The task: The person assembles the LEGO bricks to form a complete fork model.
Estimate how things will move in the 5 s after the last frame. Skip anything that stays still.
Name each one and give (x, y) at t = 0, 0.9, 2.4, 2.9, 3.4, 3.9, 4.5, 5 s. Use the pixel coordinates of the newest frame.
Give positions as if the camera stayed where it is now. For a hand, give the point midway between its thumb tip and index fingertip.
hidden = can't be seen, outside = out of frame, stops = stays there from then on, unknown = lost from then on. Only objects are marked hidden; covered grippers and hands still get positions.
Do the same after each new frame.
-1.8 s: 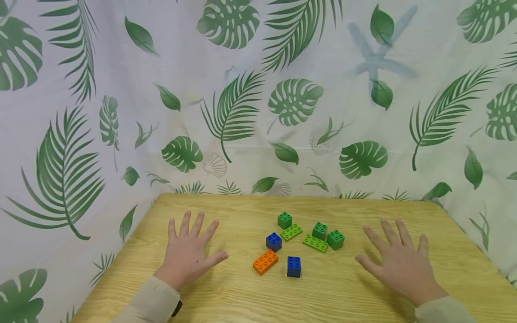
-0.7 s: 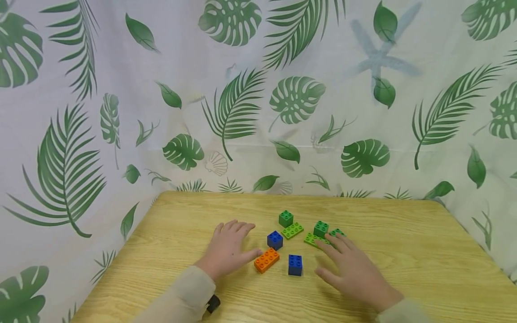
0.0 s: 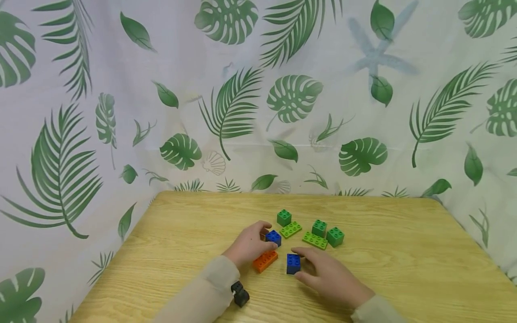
blue square brick: (274, 239) (279, 238) (286, 287) stops
blue square brick: (293, 264) (299, 264) (293, 276) (289, 277) stops
left hand: (281, 228) (288, 230) (294, 274) (295, 275) (295, 274) (295, 274) (294, 260) (294, 262)
right hand: (297, 251) (301, 250) (295, 262) stops

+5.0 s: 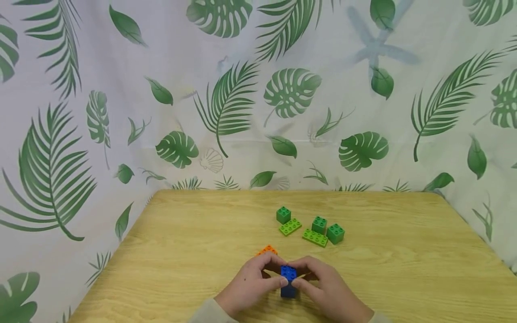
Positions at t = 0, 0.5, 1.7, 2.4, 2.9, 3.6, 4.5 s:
blue square brick: (288, 290) (288, 290) (289, 293) (268, 277) (250, 262) (217, 239) (201, 230)
blue square brick: (288, 275) (287, 276) (288, 278) (266, 265) (248, 250) (215, 228) (199, 220)
left hand: (293, 261) (293, 262) (293, 265) (275, 259) (258, 245) (227, 226) (209, 214)

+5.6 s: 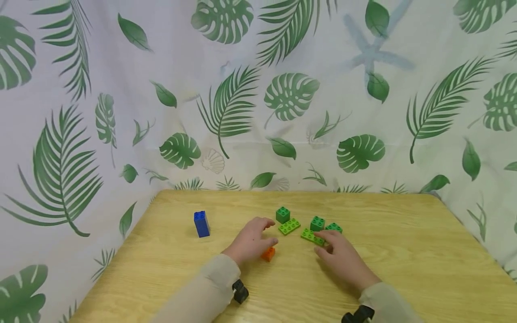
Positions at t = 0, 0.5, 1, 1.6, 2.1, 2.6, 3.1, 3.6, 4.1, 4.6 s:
lime green flat brick: (289, 226) (290, 227) (293, 241) (289, 257) (280, 273) (273, 281) stops
lime green flat brick: (313, 237) (313, 238) (316, 242) (316, 253) (311, 268) (305, 279) stops
left hand: (282, 225) (294, 227) (296, 241) (291, 258) (281, 271) (274, 275) stops
right hand: (316, 233) (317, 235) (321, 241) (320, 246) (316, 258) (309, 269) (309, 274) stops

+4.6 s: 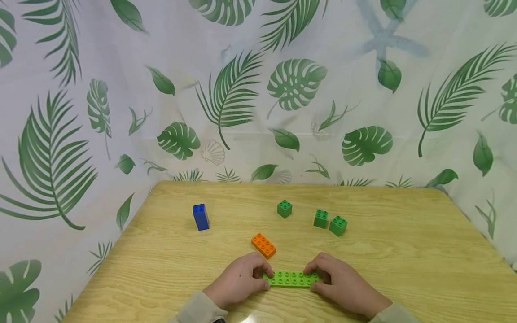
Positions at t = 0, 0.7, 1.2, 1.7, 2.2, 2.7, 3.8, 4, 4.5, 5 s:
green square brick: (338, 225) (338, 225) (338, 225) (338, 225) (339, 226) (339, 238) (316, 274) stops
right hand: (309, 269) (333, 231) (341, 216) (336, 214) (336, 215) (337, 225) (315, 261) stops

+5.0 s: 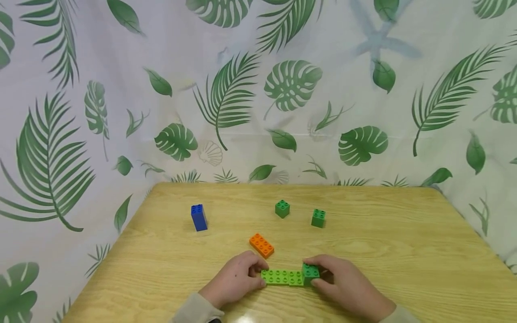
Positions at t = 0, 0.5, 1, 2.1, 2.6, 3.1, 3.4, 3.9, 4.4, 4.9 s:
green square brick: (318, 218) (318, 218) (318, 218) (318, 218) (318, 218) (319, 217) (316, 225) (313, 229) (298, 241) (292, 269)
right hand: (309, 261) (308, 261) (307, 262) (327, 218) (323, 209) (320, 208) (316, 215) (314, 219) (300, 231) (292, 255)

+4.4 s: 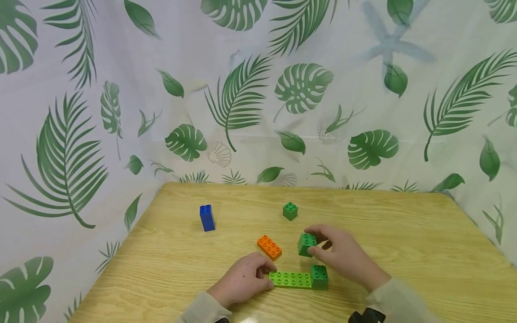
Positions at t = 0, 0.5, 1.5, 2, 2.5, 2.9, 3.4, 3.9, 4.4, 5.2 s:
green square brick: (307, 244) (301, 271) stops
left hand: (283, 268) (283, 268) (283, 268) (283, 268) (284, 268) (284, 267) (283, 268) (286, 251) (293, 221) (296, 205)
right hand: (309, 233) (301, 257) (299, 263) stops

